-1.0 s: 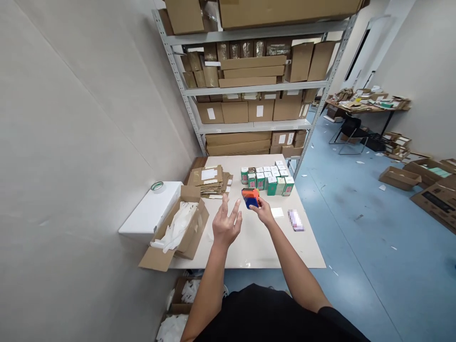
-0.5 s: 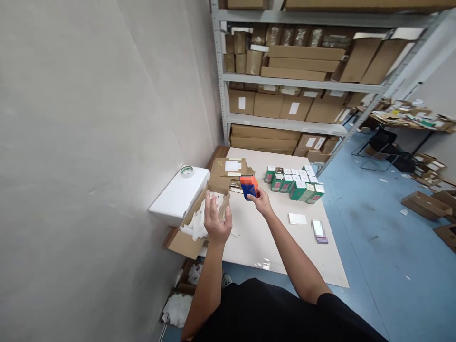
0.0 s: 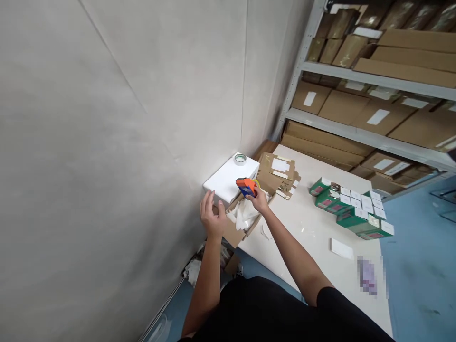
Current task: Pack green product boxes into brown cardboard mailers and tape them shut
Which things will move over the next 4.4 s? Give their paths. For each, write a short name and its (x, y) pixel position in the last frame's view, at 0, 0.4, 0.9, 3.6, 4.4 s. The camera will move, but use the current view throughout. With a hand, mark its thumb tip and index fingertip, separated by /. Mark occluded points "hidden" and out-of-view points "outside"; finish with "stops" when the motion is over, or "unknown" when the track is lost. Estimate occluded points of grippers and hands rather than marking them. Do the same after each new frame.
orange and blue tape dispenser: (247, 187) (229, 184) (228, 184) (228, 179) (228, 179)
green product box: (351, 218) (351, 218) (351, 218) (342, 211) (307, 229)
left hand: (219, 202)/(215, 191) (194, 206)/(191, 195) (215, 196)/(213, 186) (338, 217)/(343, 208) (309, 236)/(311, 228)
right hand: (244, 194)/(246, 191) (228, 189)/(229, 186) (230, 193)/(230, 181) unknown

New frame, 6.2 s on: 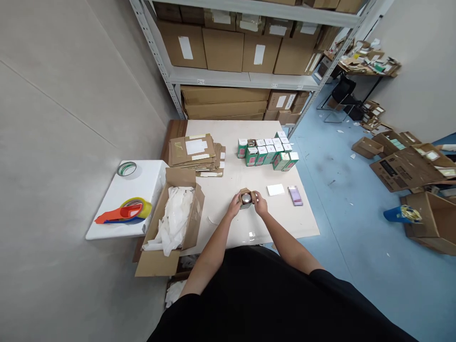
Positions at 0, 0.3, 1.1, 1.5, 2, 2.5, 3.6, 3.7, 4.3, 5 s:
pink tumbler: (247, 198) (246, 197) (253, 181) (256, 180) (256, 176) (266, 171) (275, 175) (274, 177) (263, 185) (245, 192)
right hand: (253, 198)/(253, 191) (247, 201)/(248, 194) (256, 180)/(259, 170) (254, 167)/(258, 161) (264, 187)/(258, 162) (270, 185)/(272, 158) (278, 192)/(284, 164) (277, 194)/(283, 165) (261, 202)/(263, 175) (250, 196)/(249, 201)

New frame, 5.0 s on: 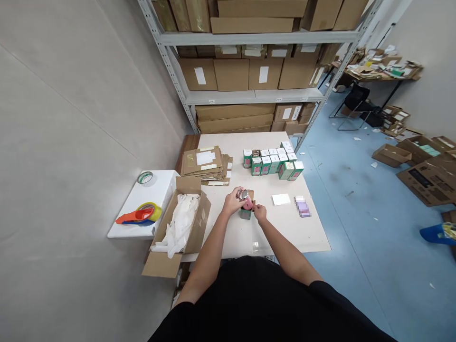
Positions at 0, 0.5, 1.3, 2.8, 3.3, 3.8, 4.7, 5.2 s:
orange and blue tape dispenser: (140, 215) (140, 215) (140, 215) (140, 215) (140, 215) (141, 220) (218, 186) (287, 211)
green product box: (246, 211) (249, 207) (246, 211) (232, 196) (230, 194) stops
left hand: (245, 202)/(244, 189) (250, 213)/(250, 204) (241, 214)/(242, 206) (227, 203)/(227, 191) (195, 205)/(193, 193) (122, 248)/(117, 239) (187, 208)/(183, 198) (248, 211)/(246, 202)

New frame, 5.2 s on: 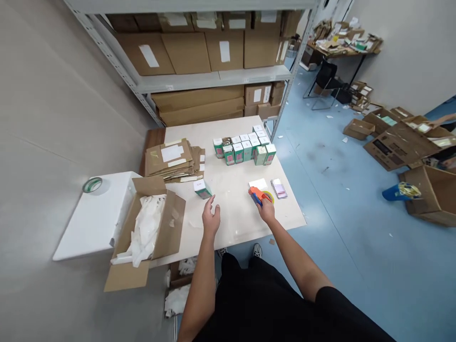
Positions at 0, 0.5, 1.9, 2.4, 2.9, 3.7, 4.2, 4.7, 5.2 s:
orange and blue tape dispenser: (260, 198) (278, 212) stops
brown cardboard mailer: (170, 153) (170, 153) (170, 153) (166, 155) (174, 158) (173, 134) (205, 158) (229, 196) (235, 211)
left hand: (216, 205)/(214, 196) (232, 208)/(230, 199) (145, 176)/(146, 172) (159, 170)/(155, 167) (156, 171)/(151, 170) (134, 149)/(134, 144) (181, 168)/(166, 159) (220, 209)/(199, 194) (226, 225)/(209, 206)
right hand: (257, 203)/(258, 204) (273, 214)/(273, 214) (172, 173)/(167, 163) (178, 169)/(177, 161) (184, 175)/(182, 167) (189, 132)/(195, 130) (232, 158)/(235, 148) (252, 199)/(255, 188) (250, 216)/(251, 201)

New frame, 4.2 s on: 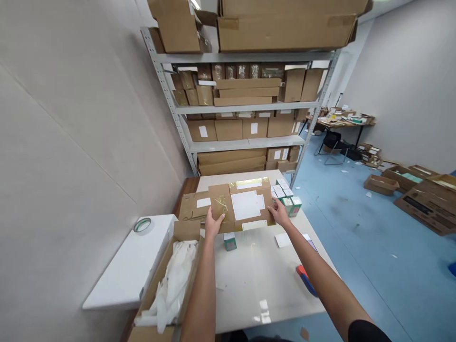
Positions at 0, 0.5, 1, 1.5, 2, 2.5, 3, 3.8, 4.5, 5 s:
orange and blue tape dispenser: (306, 278) (306, 278) (306, 278) (306, 278) (306, 278) (306, 278) (306, 278) (321, 278) (312, 280) (336, 282)
brown cardboard mailer: (242, 205) (262, 246) (268, 267) (264, 265) (263, 268) (264, 269) (263, 267) (264, 265) (267, 272) (274, 265)
left hand: (224, 213)/(212, 204) (258, 262)/(235, 242) (263, 285)/(243, 257) (261, 279)/(249, 259) (256, 279)/(249, 266) (254, 276)/(248, 257) (264, 280)/(255, 260) (262, 281)/(262, 263) (269, 288)/(265, 269) (272, 279)/(270, 262)
right hand: (269, 207)/(270, 198) (291, 253)/(291, 240) (289, 276)/(287, 257) (283, 274)/(280, 254) (280, 273)/(279, 263) (282, 269)/(285, 251) (281, 270)/(278, 258) (309, 268)/(309, 253) (313, 287)/(314, 281) (332, 285)/(335, 284)

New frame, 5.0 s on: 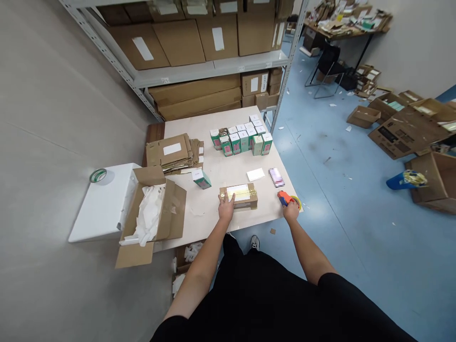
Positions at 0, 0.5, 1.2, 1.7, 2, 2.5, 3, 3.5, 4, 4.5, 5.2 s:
orange and blue tape dispenser: (289, 200) (273, 181) (251, 189) (248, 178) (245, 178) (249, 181) (253, 185) (260, 187) (258, 190) (247, 196) (244, 196)
brown cardboard mailer: (239, 196) (237, 194) (236, 198) (238, 195) (238, 197) (238, 195) (230, 197) (237, 199) (230, 206) (238, 202) (234, 204)
left hand: (234, 205)/(234, 194) (233, 199)/(231, 188) (230, 206)/(233, 194) (235, 199)/(233, 187) (235, 200)/(232, 189) (233, 204)/(231, 191) (223, 208)/(223, 196) (227, 209)/(231, 198) (220, 216)/(222, 205) (232, 210)/(233, 199) (236, 209)/(236, 198)
right hand: (283, 203)/(286, 202) (271, 188)/(275, 189) (248, 198)/(250, 192) (247, 186)/(250, 183) (245, 185)/(248, 182) (247, 189)/(251, 185) (251, 192)/(253, 188) (258, 195)/(260, 190) (256, 198)/(259, 194) (247, 204)/(249, 200) (245, 204)/(245, 199)

